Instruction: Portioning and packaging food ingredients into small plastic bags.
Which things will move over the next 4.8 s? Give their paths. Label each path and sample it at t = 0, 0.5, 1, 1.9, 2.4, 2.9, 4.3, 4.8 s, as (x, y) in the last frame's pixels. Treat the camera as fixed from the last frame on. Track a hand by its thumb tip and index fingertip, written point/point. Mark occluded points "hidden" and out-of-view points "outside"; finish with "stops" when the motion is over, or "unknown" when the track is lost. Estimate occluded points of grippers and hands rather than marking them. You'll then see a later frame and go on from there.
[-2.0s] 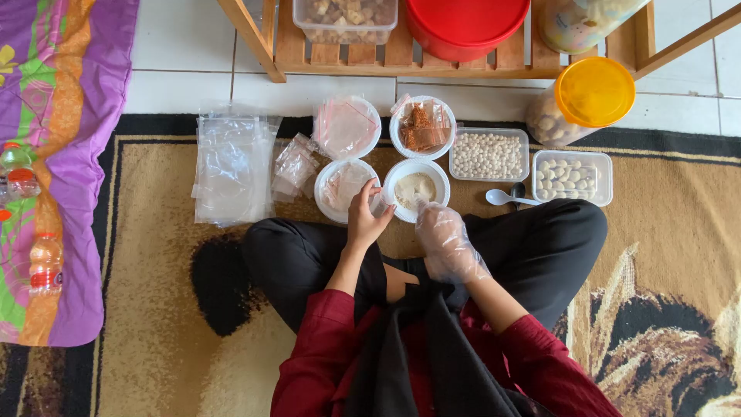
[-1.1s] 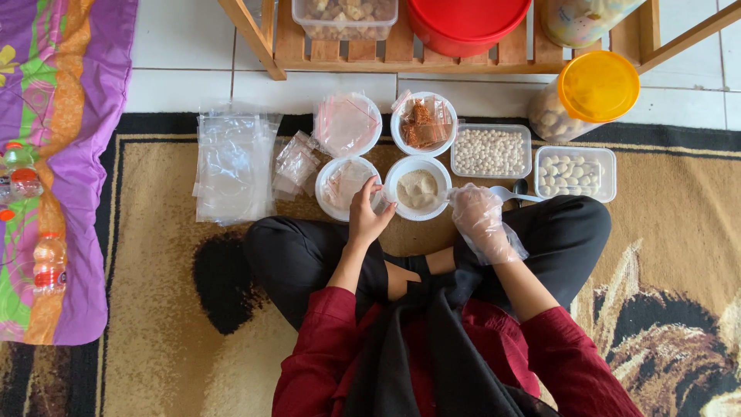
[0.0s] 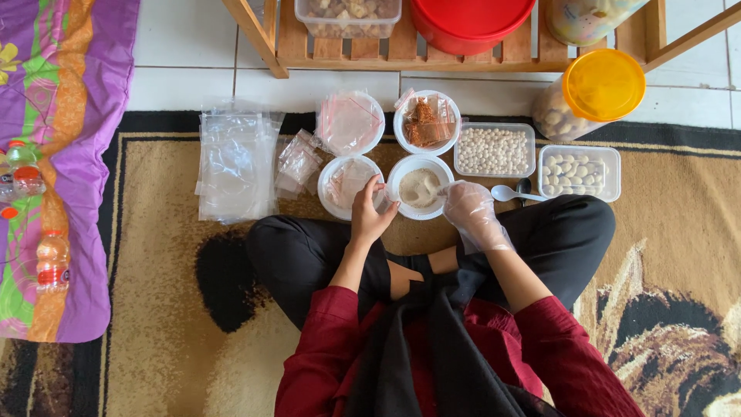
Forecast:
clear plastic spoon: (440, 190) (439, 191) (448, 187) (447, 174) (443, 186) (438, 192) (429, 192) (428, 199)
right hand: (445, 193)/(448, 197) (449, 196)/(441, 199) (462, 186)/(455, 185) (466, 172)/(463, 173) (443, 191)/(445, 194) (447, 205)/(439, 196) (437, 196)/(431, 188) (431, 196)/(435, 205)

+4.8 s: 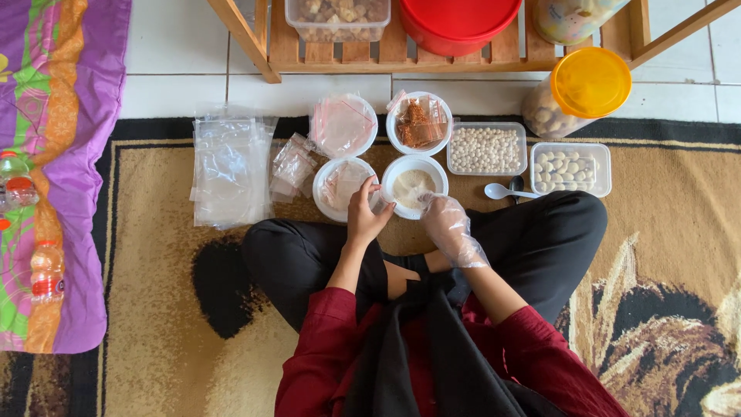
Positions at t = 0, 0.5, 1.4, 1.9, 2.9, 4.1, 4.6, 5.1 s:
clear plastic spoon: (424, 197) (433, 201) (437, 193) (436, 188) (427, 192) (447, 196) (443, 185) (438, 181)
right hand: (427, 194)/(431, 203) (440, 200)/(444, 204) (444, 190)/(452, 200) (440, 192)/(444, 190) (440, 190)/(447, 189) (458, 198)/(456, 201) (448, 190)/(446, 190) (452, 189)/(438, 182)

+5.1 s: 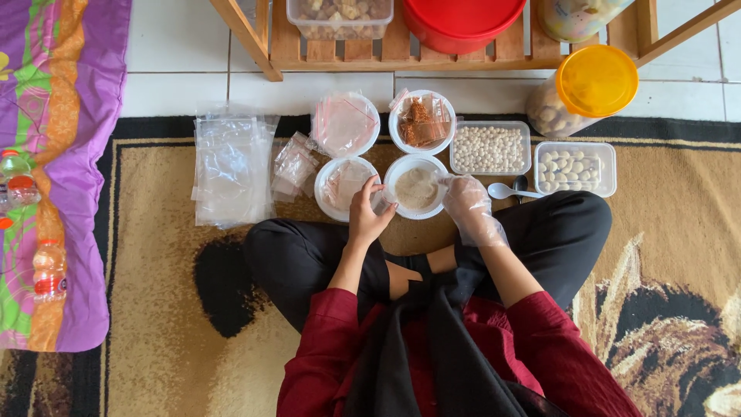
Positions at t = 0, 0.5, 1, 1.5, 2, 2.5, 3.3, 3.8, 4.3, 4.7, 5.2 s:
clear plastic spoon: (439, 181) (439, 192) (429, 199) (419, 197) (424, 195) (440, 190) (442, 193) (435, 188) (446, 184) (452, 184) (437, 197)
right hand: (453, 188)/(439, 182) (440, 214)/(440, 197) (425, 223)/(425, 209) (432, 210)/(421, 200) (432, 199)/(425, 198) (454, 194)/(446, 190) (451, 196)/(446, 194) (443, 191)/(434, 191) (456, 182)/(451, 181) (464, 184)/(466, 184) (445, 203)/(445, 204)

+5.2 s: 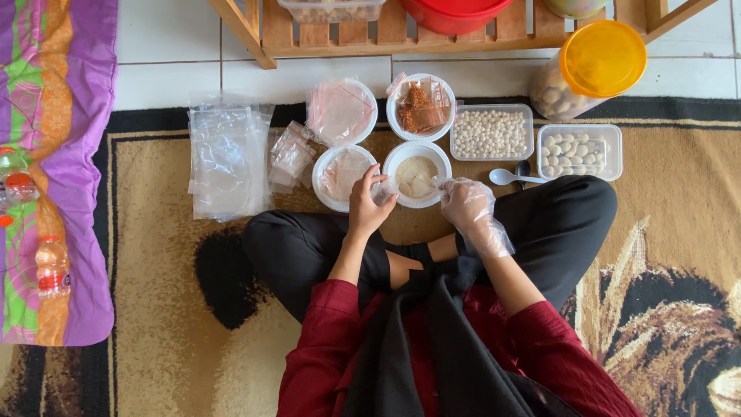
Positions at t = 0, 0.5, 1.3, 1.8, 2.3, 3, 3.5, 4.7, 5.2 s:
small clear plastic bag: (383, 190) (387, 190) (398, 186) (409, 181) (388, 176) (385, 180) (393, 181) (376, 174) (380, 175)
clear plastic spoon: (438, 185) (439, 185) (440, 175) (425, 181) (450, 174) (436, 186) (444, 182) (447, 183) (439, 191)
left hand: (395, 199)/(379, 164) (397, 199)/(385, 165) (410, 198)/(401, 161) (419, 193)/(406, 157) (401, 180)/(375, 151) (400, 181)/(374, 159) (406, 185)/(382, 153) (392, 176)/(357, 151) (395, 178)/(361, 152)
right hand: (446, 191)/(446, 193) (454, 190)/(451, 188) (451, 182)/(452, 180) (430, 185)/(427, 179) (476, 179)/(475, 177) (448, 186)/(446, 186) (463, 176)/(463, 177) (462, 181)/(460, 181) (453, 185)/(450, 186)

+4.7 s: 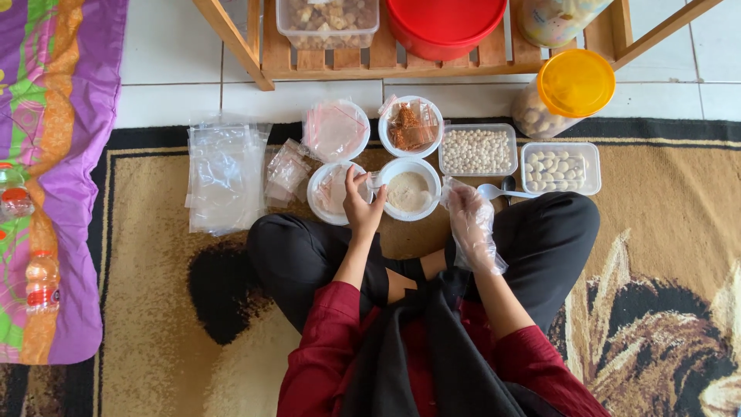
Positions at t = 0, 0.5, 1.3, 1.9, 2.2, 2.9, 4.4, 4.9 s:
small clear plastic bag: (369, 186) (373, 187) (391, 197) (386, 192) stops
left hand: (385, 188)/(351, 164) (387, 190)/(355, 165) (404, 205)/(384, 166) (397, 198)/(376, 171) (397, 195)/(378, 180) (398, 195)/(378, 183) (395, 193)/(374, 182) (396, 193)/(373, 180)

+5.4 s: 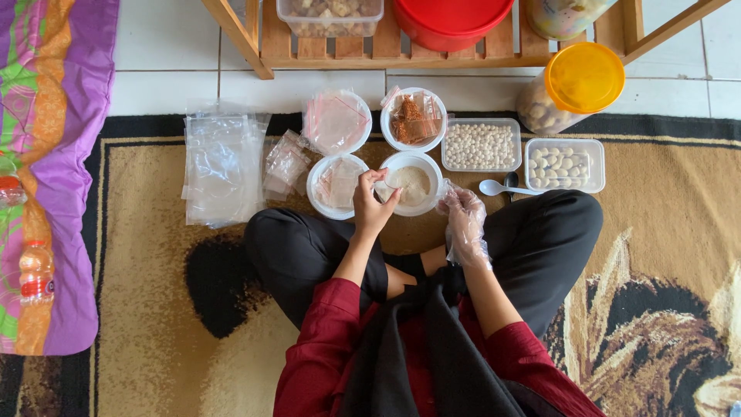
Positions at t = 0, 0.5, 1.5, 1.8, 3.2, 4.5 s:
clear plastic spoon: (433, 197) (437, 182) (431, 182) (432, 193) (437, 182) (429, 196)
left hand: (400, 190)/(379, 176) (403, 199)/(390, 182) (400, 191)/(379, 184) (397, 187)/(377, 185) (407, 198)/(393, 185) (395, 185)/(373, 182)
right hand: (448, 192)/(449, 190) (471, 183)/(474, 185) (458, 191)/(459, 193) (444, 197)/(445, 195) (465, 185)/(463, 186) (441, 194)/(439, 195)

